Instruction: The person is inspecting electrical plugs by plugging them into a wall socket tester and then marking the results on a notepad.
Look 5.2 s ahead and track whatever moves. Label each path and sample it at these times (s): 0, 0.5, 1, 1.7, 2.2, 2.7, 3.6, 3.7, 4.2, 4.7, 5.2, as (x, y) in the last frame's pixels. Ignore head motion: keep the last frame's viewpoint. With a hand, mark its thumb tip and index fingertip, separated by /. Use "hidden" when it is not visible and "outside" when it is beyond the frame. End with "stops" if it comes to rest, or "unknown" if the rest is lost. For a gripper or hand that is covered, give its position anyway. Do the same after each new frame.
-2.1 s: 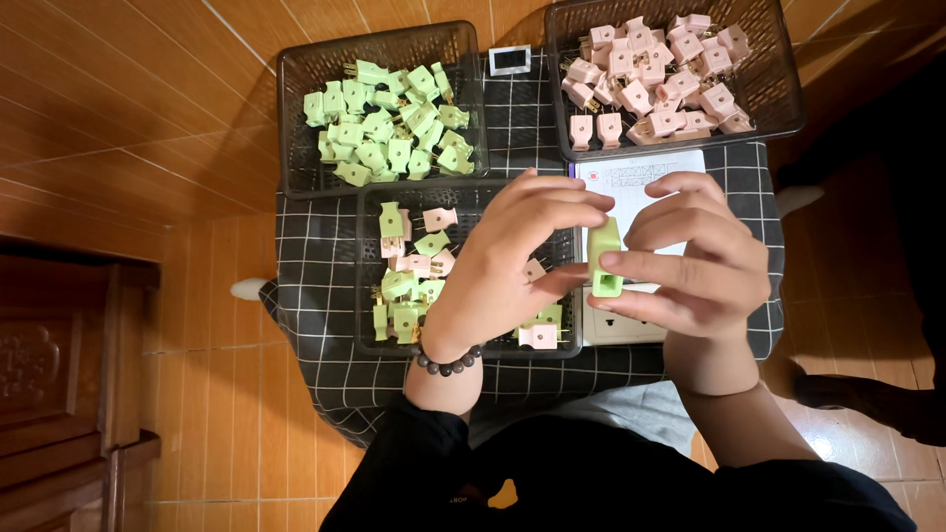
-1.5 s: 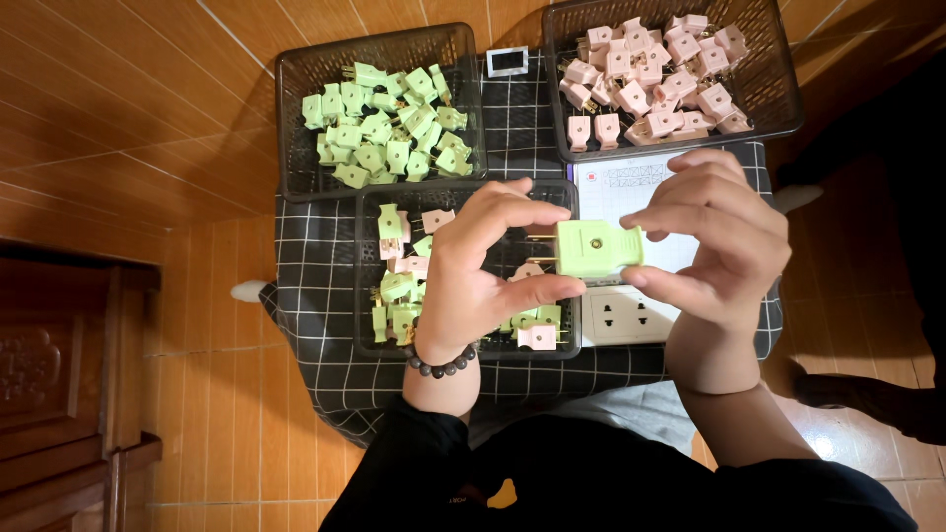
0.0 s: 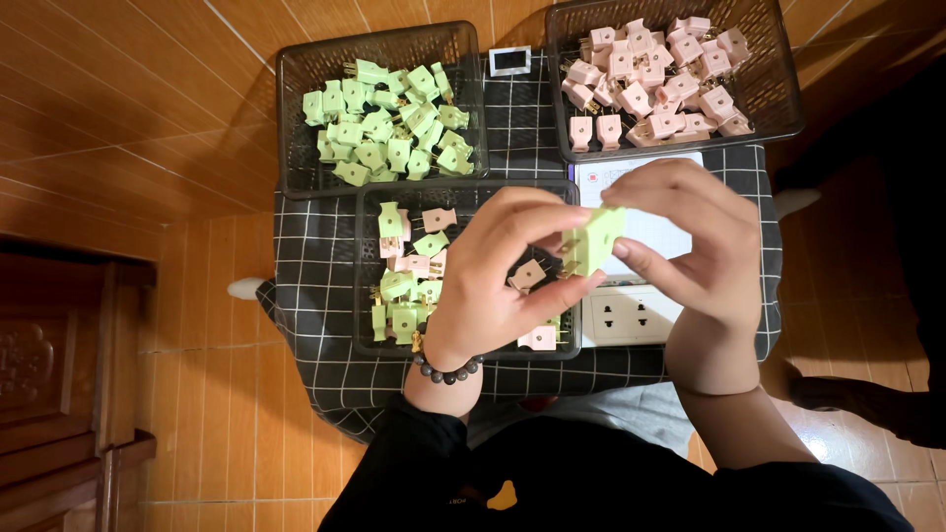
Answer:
green two-pin plug: (594, 241) (616, 254) (582, 285) hidden hidden hidden (643, 315) (637, 323) hidden hidden hidden
green patterned pen: hidden (628, 291) (628, 291) (628, 291) (628, 291) (628, 291) (628, 291) (628, 291) (628, 291) (632, 259) (741, 192)
left hand: (597, 272)/(584, 217) (582, 264)/(593, 245) (597, 310)/(582, 261) (615, 309)/(613, 319) (628, 304)/(645, 286) (654, 305)/(660, 294) (663, 340)/(640, 315) (659, 350)/(638, 323) (541, 309)/(507, 240) (612, 454)/(609, 450) (618, 440)/(605, 444)
right hand: (611, 236)/(608, 203) (638, 258)/(656, 228) (645, 312)/(652, 276) (625, 351)/(647, 285) (632, 351)/(653, 290) (643, 350)/(657, 278) (630, 349)/(650, 290) (631, 351)/(651, 290) (670, 359)/(684, 303) (684, 274)/(679, 268) (722, 171)/(726, 180)

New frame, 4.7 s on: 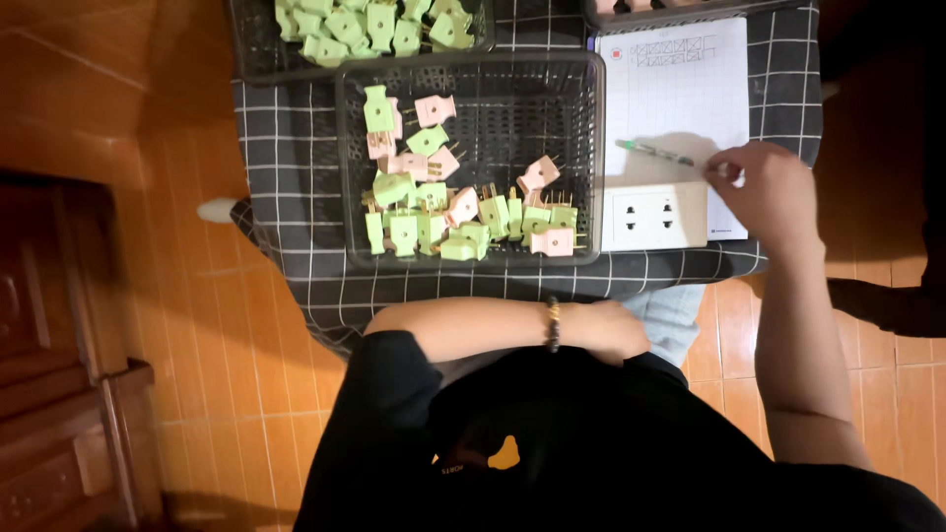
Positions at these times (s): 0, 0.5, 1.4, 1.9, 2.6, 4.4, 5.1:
green patterned pen: (668, 155) (816, 61) (768, 46) (761, 53) (776, 37) (659, 155) (659, 155)
right hand: (717, 173)/(713, 166) (782, 43)/(786, 53) (733, 36)/(744, 51) (727, 43)/(738, 56) (749, 13)/(755, 33) (665, 123)/(652, 105) (521, 218)/(525, 175)

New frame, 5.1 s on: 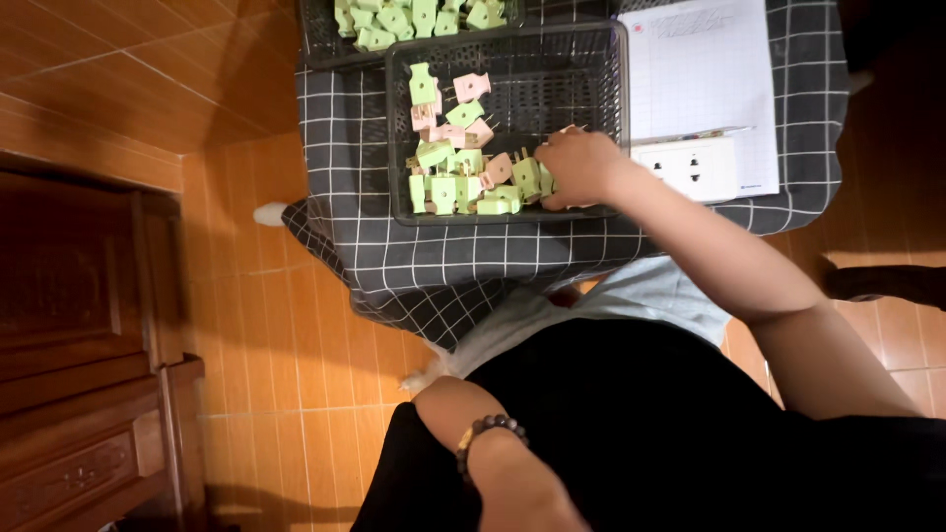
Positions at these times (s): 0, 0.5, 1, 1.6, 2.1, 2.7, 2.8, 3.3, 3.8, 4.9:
green two-pin plug: (544, 179) (549, 171) (759, 119) outside outside outside outside outside outside outside
right hand: (544, 206)/(547, 166) (553, 191)/(544, 151) (804, 165)/(755, 52) (730, 42)/outside (717, 33)/outside (735, 15)/outside (743, 11)/outside (730, 22)/outside (711, 44)/outside (694, 20)/outside

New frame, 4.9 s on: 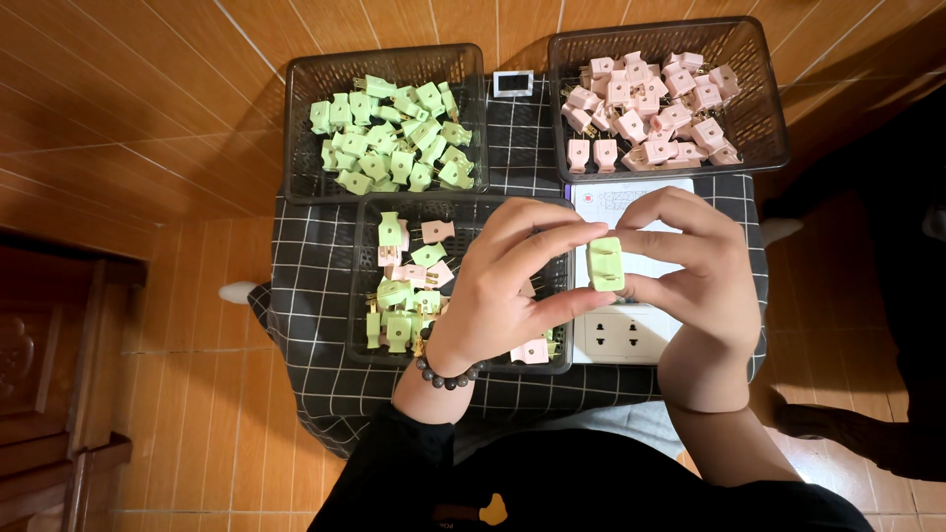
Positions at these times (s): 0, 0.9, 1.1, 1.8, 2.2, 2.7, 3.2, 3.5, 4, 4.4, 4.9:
green two-pin plug: (605, 265) (601, 256) (603, 259) (596, 264) (612, 257) (618, 274) (611, 268) (620, 267) (635, 272) (622, 255) (596, 270)
left hand: (610, 295)/(602, 228) (586, 267)/(602, 225) (587, 267)/(601, 229) (597, 305)/(584, 234) (579, 283)/(581, 234) (593, 313)/(583, 260) (599, 322)/(584, 259) (619, 322)/(592, 268) (595, 283)/(609, 227) (595, 290)/(593, 246) (595, 304)/(582, 262)
right hand: (611, 272)/(603, 240) (610, 286)/(625, 247) (615, 283)/(631, 238) (618, 288)/(631, 240) (641, 272)/(654, 226) (659, 298)/(642, 256) (637, 283)/(622, 238) (645, 278)/(621, 238) (630, 309)/(679, 261) (631, 265)/(644, 215) (617, 286)/(601, 230)

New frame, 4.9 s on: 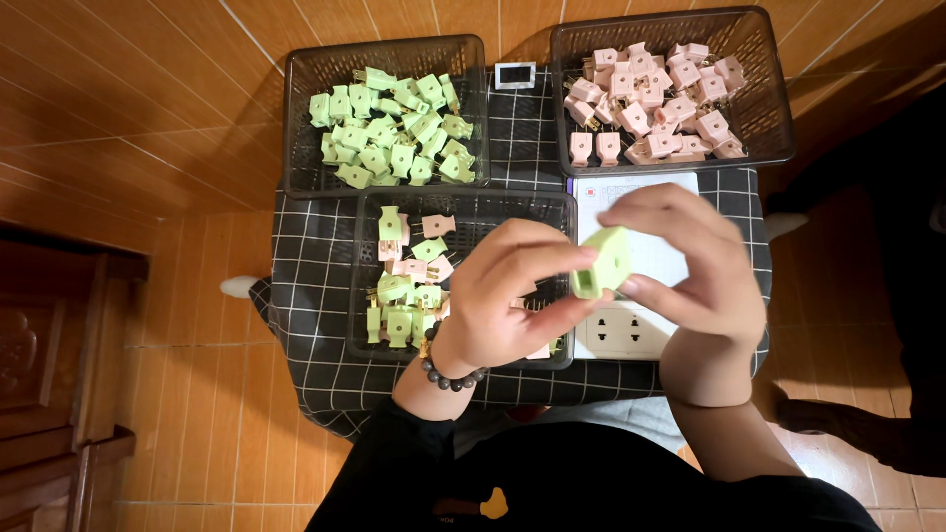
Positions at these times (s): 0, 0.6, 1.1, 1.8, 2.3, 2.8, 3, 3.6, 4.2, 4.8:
green two-pin plug: (602, 263) (631, 247) (614, 251) (620, 244) (624, 250) (613, 253) (612, 254) (619, 266) (637, 258) (607, 276)
left hand: (600, 298)/(587, 255) (593, 272)/(591, 242) (573, 248)/(569, 244) (596, 269)/(582, 225) (580, 251)/(573, 208) (593, 251)/(602, 208) (595, 255)/(605, 209) (605, 268)/(625, 228) (604, 287)/(603, 230) (595, 297)/(602, 264)
right hand: (622, 279)/(606, 223) (646, 273)/(664, 223) (647, 268)/(649, 244) (643, 241)/(634, 215) (662, 262)/(658, 229) (627, 283)/(639, 251) (623, 285)/(638, 251) (597, 300)/(632, 248) (663, 299)/(660, 232) (625, 319)/(654, 250)

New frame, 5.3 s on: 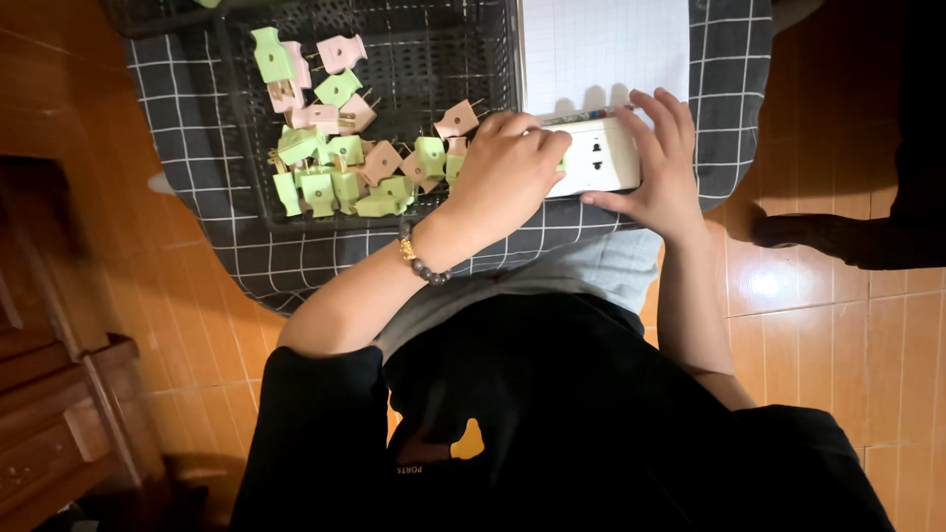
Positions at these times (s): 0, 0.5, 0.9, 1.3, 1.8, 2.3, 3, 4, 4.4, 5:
green two-pin plug: (562, 161) (574, 150) (585, 139) (590, 143) (595, 149) (601, 155) hidden hidden hidden hidden
green patterned pen: (585, 115) (585, 115) (585, 115) (585, 115) (585, 115) (597, 126) (610, 138) outside outside outside
left hand: (556, 171)/(554, 155) (558, 148)/(552, 157) (592, 164)/(592, 125) (589, 160)/(599, 160) (626, 135)/(640, 106) (623, 171)/(603, 136) (533, 256)/(537, 143) (593, 293)/(585, 295) (591, 299)/(582, 302) (590, 299)/(581, 304)
right hand: (579, 203)/(617, 112) (576, 199)/(611, 114) (578, 201)/(611, 117) (580, 195)/(610, 116) (599, 147)/(614, 102) (582, 203)/(617, 122) (665, 166)/(660, 138) outside outside outside

